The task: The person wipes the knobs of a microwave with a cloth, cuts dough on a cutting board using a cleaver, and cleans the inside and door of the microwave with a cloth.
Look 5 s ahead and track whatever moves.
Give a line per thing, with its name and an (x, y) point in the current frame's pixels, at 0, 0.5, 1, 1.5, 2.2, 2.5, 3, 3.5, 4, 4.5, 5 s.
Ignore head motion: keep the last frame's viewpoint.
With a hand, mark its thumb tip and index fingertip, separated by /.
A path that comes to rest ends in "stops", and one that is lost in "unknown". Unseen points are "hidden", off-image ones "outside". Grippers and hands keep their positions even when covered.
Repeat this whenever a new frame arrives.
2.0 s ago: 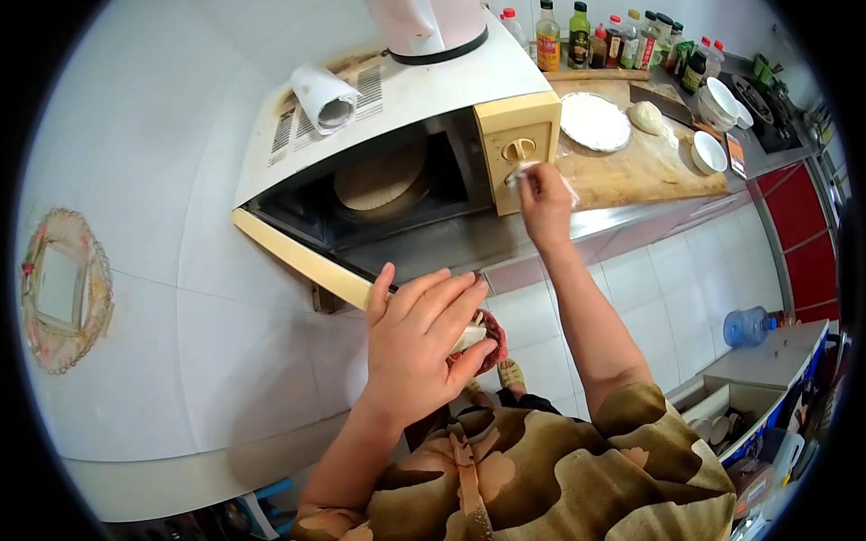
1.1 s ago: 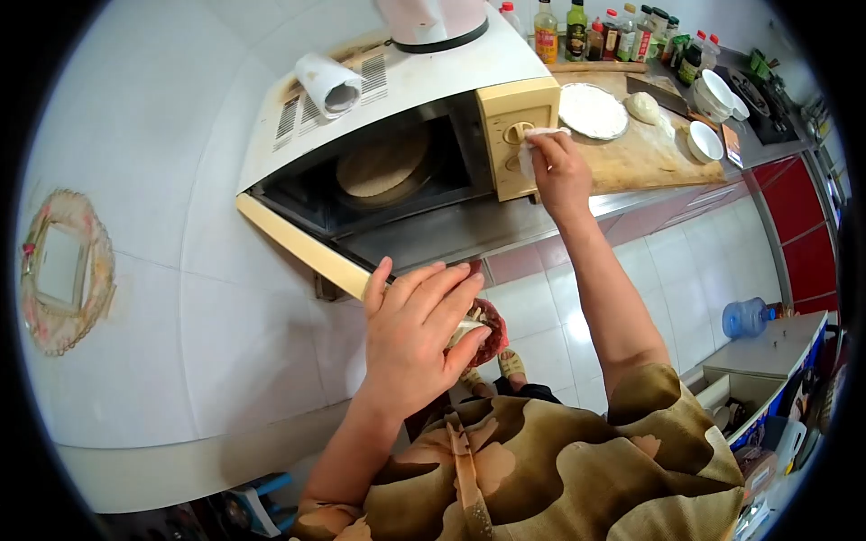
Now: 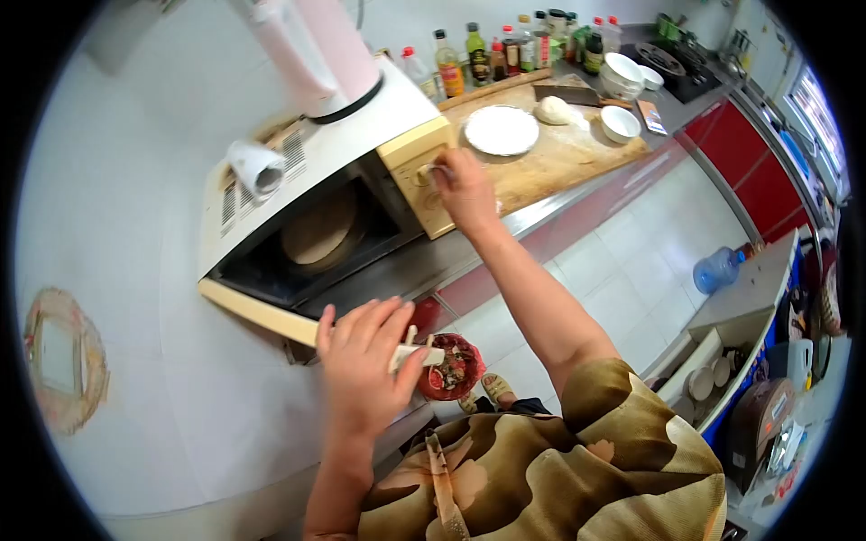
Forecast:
white cloth: (436, 172) (434, 179) (430, 177) (422, 176) (428, 176) (430, 178) (433, 171) (453, 184) (446, 179) (428, 174) (423, 175)
left hand: (418, 353)/(407, 311) (417, 377)/(406, 336) (419, 363)/(405, 321) (421, 353)/(408, 310) unknown
right hand: (435, 171)/(437, 163) (443, 177)/(441, 162) (437, 172)/(435, 167) (423, 188)/(420, 185) (428, 189)/(423, 186) (427, 194)/(425, 187) (433, 177)/(433, 168) (458, 191)/(459, 185) (442, 196)/(445, 187) (434, 180)/(436, 172) (436, 178)/(436, 170)

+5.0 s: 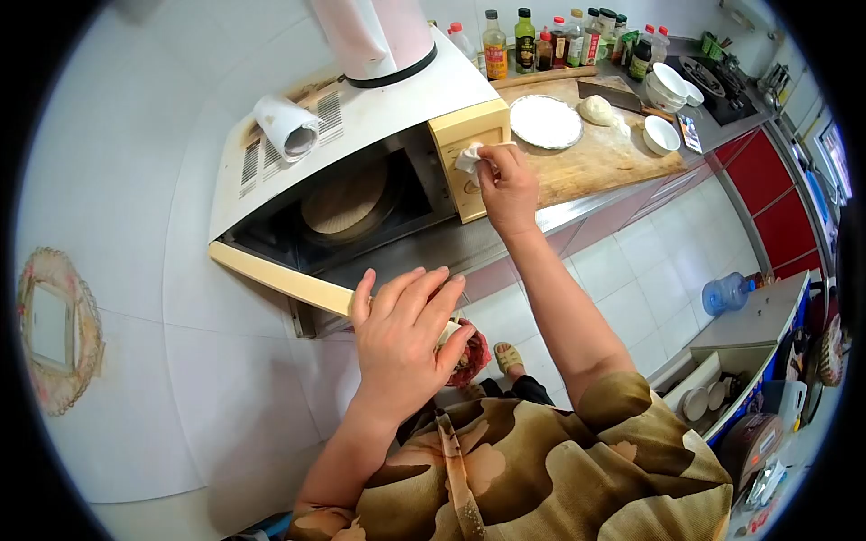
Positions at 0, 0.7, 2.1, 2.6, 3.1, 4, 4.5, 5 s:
white cloth: (472, 157) (480, 165) (443, 170) (474, 179) (496, 194) (477, 213) (477, 186) (476, 183)
left hand: (466, 328)/(459, 284) (468, 330)/(460, 284) (466, 329)/(459, 281) (470, 314)/(464, 265) (469, 305)/(463, 255) stops
right hand: (486, 162)/(488, 153) (483, 172)/(484, 160) (458, 169)/(453, 168) (486, 179)/(481, 174) (505, 193)/(504, 187) (491, 210)/(490, 202) (480, 193)/(478, 186) (480, 191)/(476, 186)

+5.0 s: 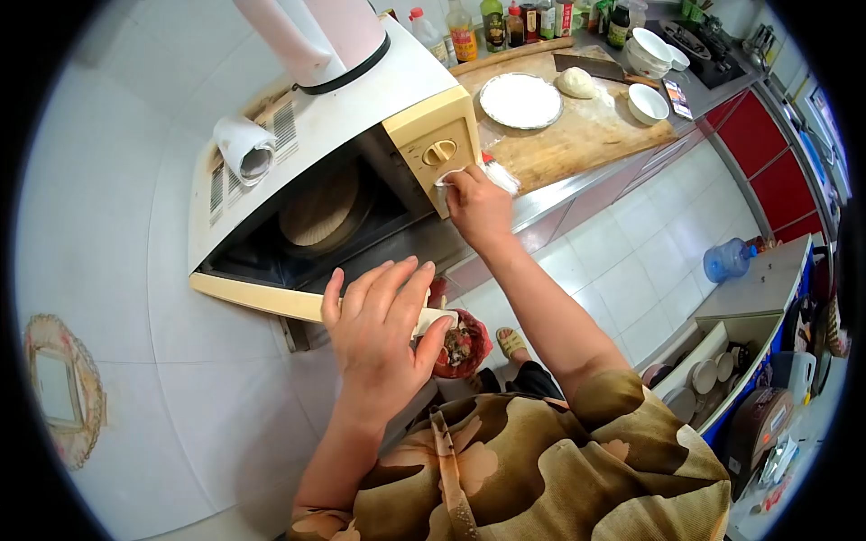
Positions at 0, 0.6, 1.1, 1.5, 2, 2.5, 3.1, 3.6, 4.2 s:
white cloth: (447, 179) (425, 227) (437, 186) (446, 180) (453, 193) (442, 199) (428, 200) (440, 213) (461, 213)
right hand: (451, 187)/(447, 182) (433, 229)/(433, 222) (445, 198)/(444, 191) (453, 188)/(452, 183) (458, 190)/(461, 185) (454, 191)/(454, 185) (436, 212)/(436, 210) (447, 210)/(449, 204) (474, 210)/(478, 206)

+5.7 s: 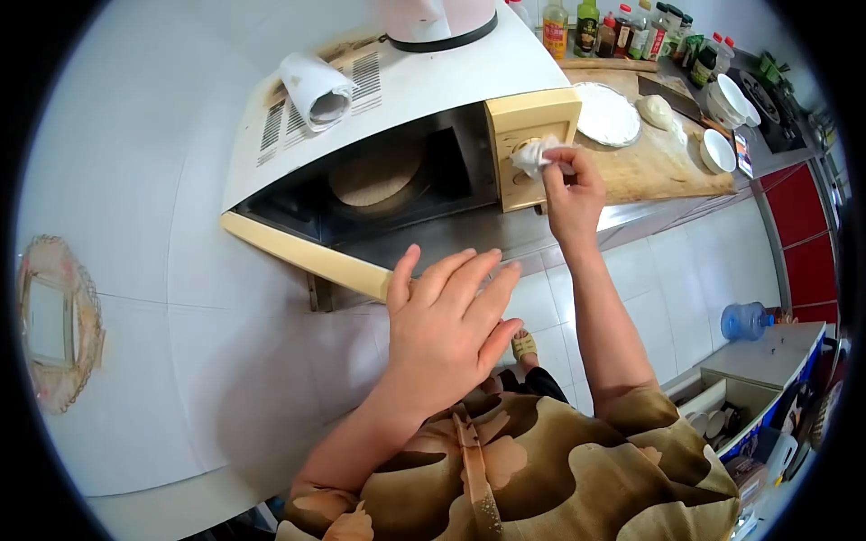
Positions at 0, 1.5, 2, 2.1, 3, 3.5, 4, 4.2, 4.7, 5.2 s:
white cloth: (534, 156) (510, 73) (548, 83) (564, 83) (568, 99) (545, 192) (548, 182) (546, 207) (541, 194) (574, 102)
left hand: (512, 323)/(513, 270) (510, 337)/(508, 286) (512, 327)/(510, 276) (515, 318)/(515, 264) (515, 303)/(515, 249) (517, 306)/(520, 250) (513, 313)/(518, 260) (510, 313)/(515, 260) (510, 324)/(512, 274) (506, 324)/(506, 274)
right hand: (547, 167)/(544, 158) (515, 68)/(512, 66) (555, 87)/(558, 82) (570, 92)/(571, 88) (575, 112)/(576, 101) (550, 190)/(553, 189) (551, 185)/(551, 181) (551, 204)/(552, 200) (552, 186)/(553, 187) (590, 100)/(592, 94)

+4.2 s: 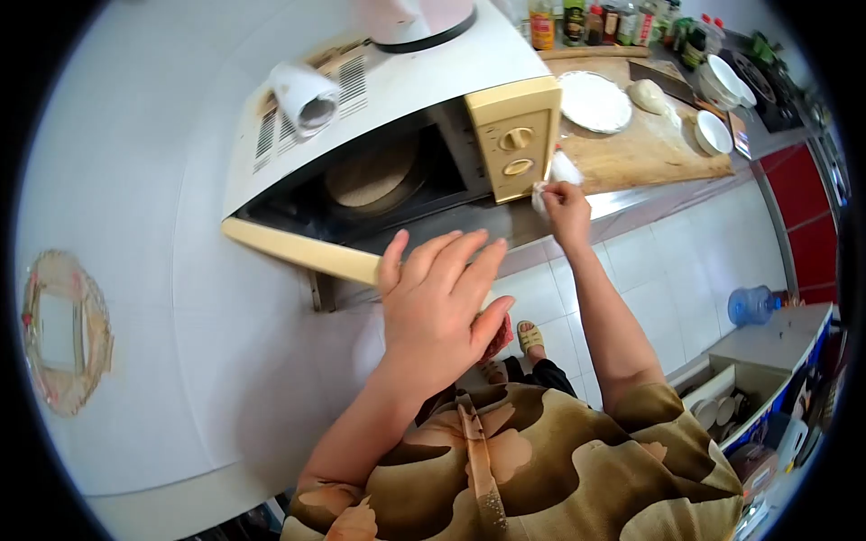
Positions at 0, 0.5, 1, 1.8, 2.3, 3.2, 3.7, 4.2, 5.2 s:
white cloth: (540, 197) (533, 185) (552, 89) (481, 183) (507, 171) (530, 193) (498, 184) (513, 175) (521, 170)
right hand: (545, 194)/(545, 190) (544, 176)/(546, 177) (567, 86)/(570, 81) (491, 184)/(487, 178) (520, 170)/(515, 166) (539, 188)/(545, 187) (502, 178)/(509, 176) (520, 175)/(528, 167) (534, 174)/(535, 167)

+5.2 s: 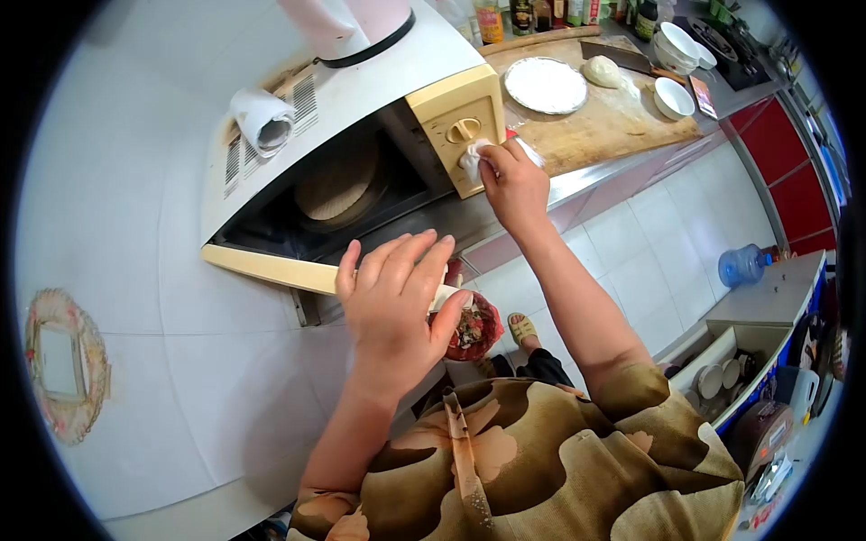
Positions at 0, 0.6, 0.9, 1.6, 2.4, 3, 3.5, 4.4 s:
white cloth: (472, 160) (469, 164) (466, 194) (468, 175) (475, 160) (462, 175) (449, 194) (454, 190)
left hand: (461, 294)/(451, 241) (453, 299)/(441, 249) (457, 294)/(444, 246) (455, 288)/(445, 238) (449, 291)/(444, 235) (463, 296)/(455, 241) (451, 273)/(445, 221) (465, 276)/(444, 228)
right hand: (486, 162)/(486, 154) (476, 163)/(475, 159) (472, 192)/(476, 189) (474, 173)/(478, 168) (483, 164)/(481, 162) (471, 172)/(475, 175) (464, 200)/(465, 196) (464, 194)/(468, 189)

